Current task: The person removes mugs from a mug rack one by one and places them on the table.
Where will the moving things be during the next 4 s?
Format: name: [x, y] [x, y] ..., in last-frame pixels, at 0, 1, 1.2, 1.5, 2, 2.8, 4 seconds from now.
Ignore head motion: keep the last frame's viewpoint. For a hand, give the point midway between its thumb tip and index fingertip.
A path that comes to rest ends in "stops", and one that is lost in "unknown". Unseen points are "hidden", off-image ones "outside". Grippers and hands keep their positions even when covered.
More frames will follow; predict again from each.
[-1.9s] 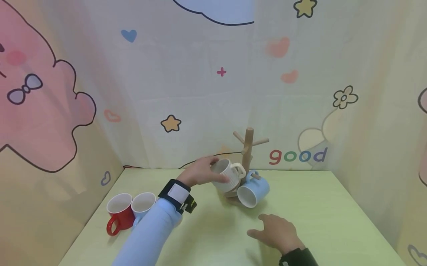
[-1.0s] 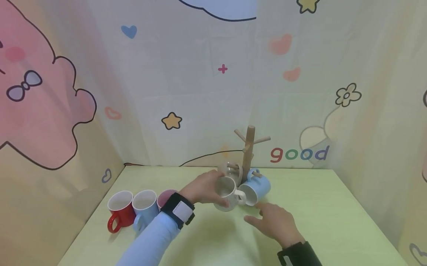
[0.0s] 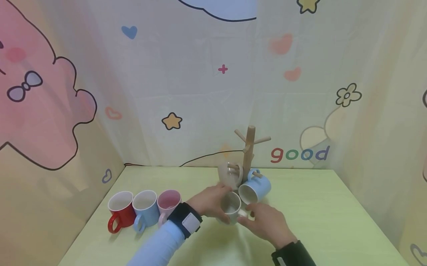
small white mug: [230, 208] [233, 213] [233, 213] [232, 212] [229, 212] [222, 203] [201, 205]
left hand: [234, 203] [235, 208] [234, 208] [234, 207] [231, 205] [196, 188] [177, 189]
right hand: [243, 211] [241, 220] [241, 221] [240, 221] [239, 218] [230, 212] [205, 214]

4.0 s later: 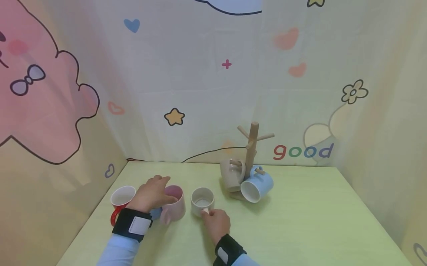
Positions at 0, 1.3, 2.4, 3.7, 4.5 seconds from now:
small white mug: [203, 202] [197, 206] [191, 201] stops
left hand: [179, 185] [184, 187] [192, 189] [212, 195] [222, 196]
right hand: [207, 211] [196, 214] [217, 202] [257, 195] [248, 189]

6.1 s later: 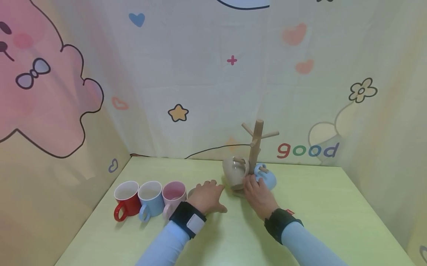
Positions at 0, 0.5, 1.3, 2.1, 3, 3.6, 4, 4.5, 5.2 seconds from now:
light blue mug: [264, 180] [265, 181] [272, 182] [271, 190] [254, 215] [244, 224] [238, 228] [234, 232] [234, 225]
left hand: [227, 195] [227, 195] [228, 196] [229, 195] [229, 194] [235, 196] [235, 201] [233, 204] [230, 201]
right hand: [252, 186] [253, 188] [259, 188] [259, 191] [249, 204] [244, 214] [239, 219] [239, 220] [243, 209]

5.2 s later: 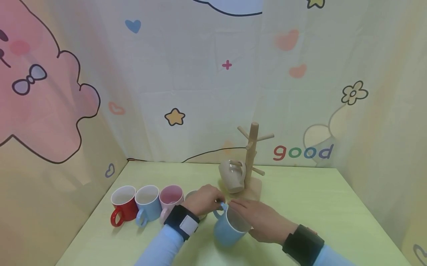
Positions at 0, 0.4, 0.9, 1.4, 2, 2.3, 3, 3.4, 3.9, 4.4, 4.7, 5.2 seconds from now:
light blue mug: [231, 227] [233, 211] [230, 205] [231, 205] [225, 203] [223, 203] stops
left hand: [227, 203] [224, 200] [221, 201] [224, 205] [222, 207] [222, 208] [223, 211] [224, 214] [221, 211] [212, 196] [208, 190] [205, 188]
right hand: [240, 211] [243, 201] [259, 213] [257, 221] [257, 223] [256, 224] [256, 224] [256, 223] [257, 221] [262, 211] [261, 205] [263, 189]

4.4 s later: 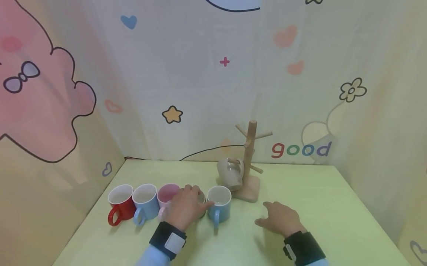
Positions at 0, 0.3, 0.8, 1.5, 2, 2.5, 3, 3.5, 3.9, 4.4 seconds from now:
glossy beige mug: [230, 174] [230, 174] [230, 174] [230, 174] [230, 174] [233, 178] stops
left hand: [210, 195] [206, 189] [203, 186] stops
right hand: [260, 209] [259, 203] [261, 187] [256, 170] [254, 169] [257, 165] [259, 164] [261, 160] [247, 164] [239, 169]

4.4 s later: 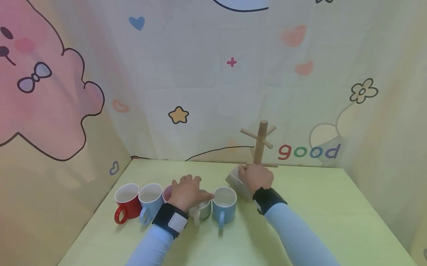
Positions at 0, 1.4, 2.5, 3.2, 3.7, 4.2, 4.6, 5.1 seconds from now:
glossy beige mug: [242, 182] [255, 188] [265, 191] [266, 191] [266, 191] [271, 188] stops
right hand: [245, 170] [263, 176] [272, 174] [275, 171] [262, 182] [258, 193] [258, 189] [258, 189]

